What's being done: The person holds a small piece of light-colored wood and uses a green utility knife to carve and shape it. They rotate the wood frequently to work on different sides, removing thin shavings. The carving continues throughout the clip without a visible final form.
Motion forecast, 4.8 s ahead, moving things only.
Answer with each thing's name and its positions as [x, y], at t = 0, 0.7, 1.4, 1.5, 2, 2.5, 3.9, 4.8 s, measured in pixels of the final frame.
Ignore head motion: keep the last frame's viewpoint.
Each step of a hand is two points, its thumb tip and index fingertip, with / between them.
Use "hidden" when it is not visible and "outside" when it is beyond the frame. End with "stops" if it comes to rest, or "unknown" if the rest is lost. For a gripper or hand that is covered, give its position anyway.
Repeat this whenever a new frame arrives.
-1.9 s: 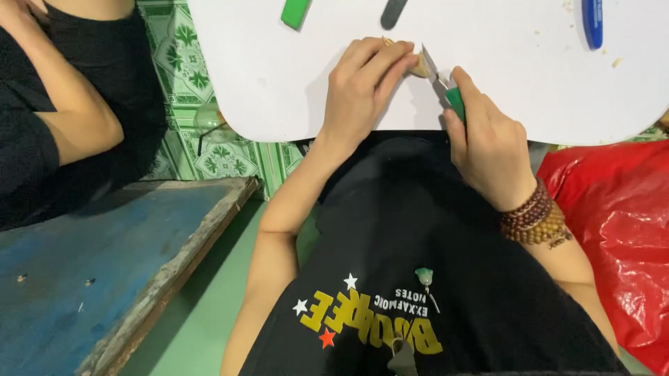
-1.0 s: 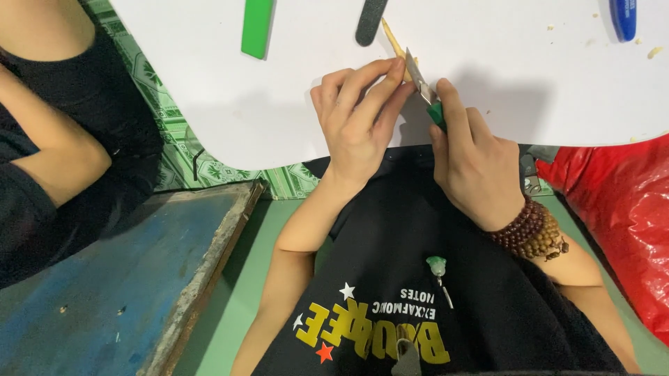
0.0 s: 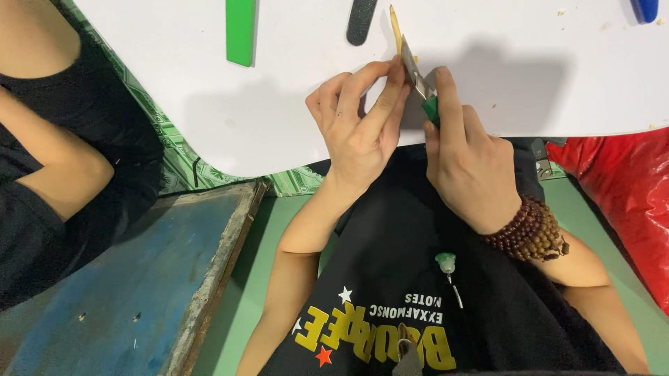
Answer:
green utility knife with exposed blade: [429, 104] [417, 101] [420, 112] [418, 112] [414, 110] [414, 103] [412, 110] [421, 105]
right hand: [430, 122]/[443, 75] [414, 113]/[433, 72] [417, 128]/[435, 84] [416, 128]/[431, 84] [413, 122]/[428, 82] [412, 111]/[430, 73] [416, 119]/[427, 80] [417, 114]/[437, 76]

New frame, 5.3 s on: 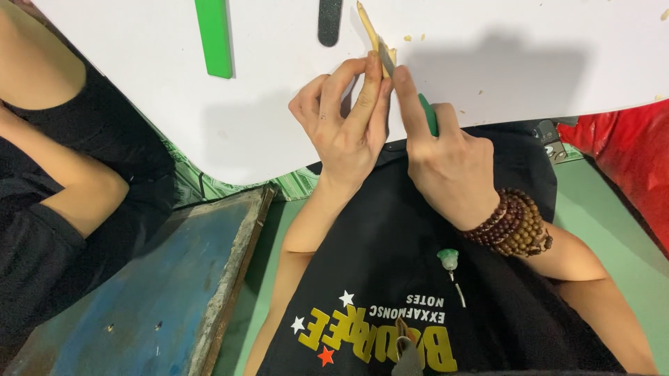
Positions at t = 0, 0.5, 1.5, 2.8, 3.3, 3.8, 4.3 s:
small light-colored wood piece: [374, 42] [373, 38] [383, 48] [463, 70] [404, 138] [380, 157] [390, 191]
green utility knife with exposed blade: [422, 106] [418, 99] [424, 110] [537, 121] [473, 141] [463, 156] [466, 184]
left hand: [382, 73]/[376, 56] [378, 75]/[379, 57] [383, 79]/[382, 61] [457, 80]/[452, 61] [415, 160]/[425, 104] [425, 170]/[391, 154] [436, 230]/[400, 186]
right hand: [442, 124]/[403, 75] [436, 118]/[390, 73] [456, 136]/[397, 84] [524, 130]/[518, 102] [465, 155]/[476, 118] [457, 178]/[470, 140] [467, 209]/[451, 164]

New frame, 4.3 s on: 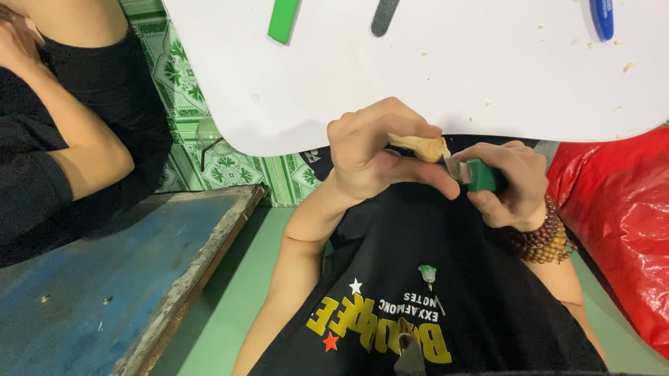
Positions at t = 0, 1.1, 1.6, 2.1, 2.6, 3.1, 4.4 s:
small light-colored wood piece: [420, 145] [405, 59] [402, 31] [404, 24] [402, 21] [408, 30] [402, 71]
green utility knife with exposed blade: [475, 173] [448, 112] [429, 98] [425, 92] [423, 81] [427, 90] [478, 112]
left hand: [453, 192]/[434, 136] [406, 66]/[398, 85] [404, 57]/[404, 38] [402, 50]/[406, 32] [403, 49]/[405, 31] [406, 52]/[405, 33] [425, 92]/[428, 64]
right hand: [474, 193]/[461, 157] [450, 129]/[460, 84] [428, 117]/[435, 82] [425, 111]/[438, 71] [422, 99]/[437, 57] [426, 107]/[444, 69] [464, 120]/[483, 57]

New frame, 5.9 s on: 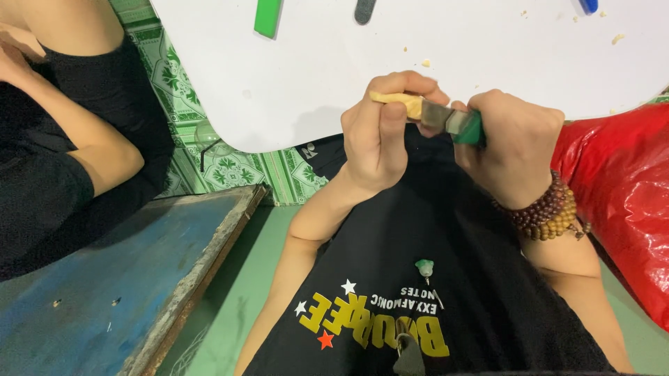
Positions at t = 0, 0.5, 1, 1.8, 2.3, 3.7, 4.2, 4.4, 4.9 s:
small light-colored wood piece: [403, 102] [393, 91] [391, 61] [377, 56] [382, 55] stops
green utility knife with exposed blade: [466, 126] [447, 131] [452, 108] [420, 109] [413, 107] stops
left hand: [393, 105]/[425, 84] [369, 81]/[408, 82] [376, 45]/[394, 55] [381, 80]/[385, 57] [392, 76]/[385, 55] [383, 73]/[385, 56] [383, 72]/[385, 54] [382, 74]/[384, 57] [385, 74]/[386, 59]
right hand: [461, 106]/[477, 116] [437, 153]/[445, 121] [452, 121]/[447, 116] [422, 131]/[428, 84] [414, 129]/[420, 87] [411, 124]/[417, 90] [417, 132]/[420, 96] stops

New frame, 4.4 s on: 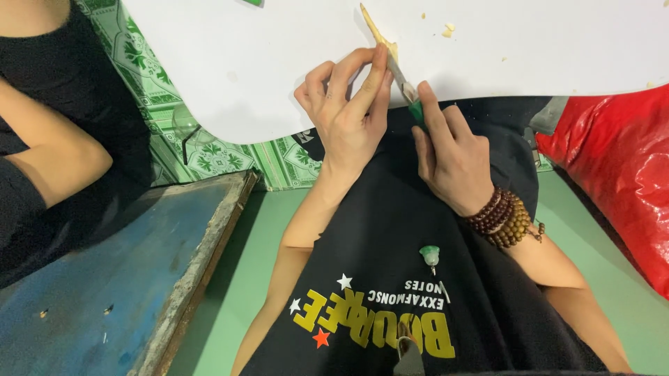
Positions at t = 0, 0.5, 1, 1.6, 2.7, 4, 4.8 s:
small light-colored wood piece: [380, 40] [381, 42] [384, 39] [369, 96] [383, 88] [385, 88] [405, 78]
green utility knife with exposed blade: [415, 107] [415, 105] [449, 96] [441, 126] [465, 116] [463, 95] [457, 105]
left hand: [381, 66]/[384, 48] [385, 66]/[387, 51] [404, 64]/[385, 44] [388, 118]/[388, 97] [403, 134]/[388, 100] [416, 136]/[393, 77] [417, 135]/[400, 69]
right hand: [418, 127]/[425, 90] [420, 125]/[422, 86] [447, 114]/[455, 72] [423, 143]/[441, 104] [432, 140]/[508, 118] [473, 72]/[500, 87] [445, 87]/[500, 93]

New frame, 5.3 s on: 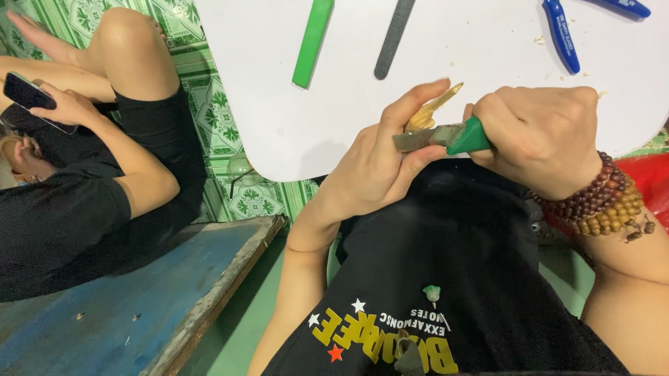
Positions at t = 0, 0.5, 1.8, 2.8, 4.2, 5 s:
small light-colored wood piece: [430, 110] [418, 123] [383, 126] [395, 125] [389, 101] [401, 113]
green utility knife with exposed blade: [468, 138] [470, 137] [483, 156] [464, 161] [463, 136] [454, 140]
left hand: [441, 151]/[435, 88] [438, 152]/[419, 117] [393, 145]/[399, 125] [385, 156]/[406, 149] [424, 152]/[417, 96] [435, 156]/[410, 130]
right hand: [457, 129]/[493, 126] [457, 113]/[505, 140] [453, 174]/[474, 133] [434, 196]/[481, 145] [439, 160]/[485, 125] [431, 175]/[482, 128]

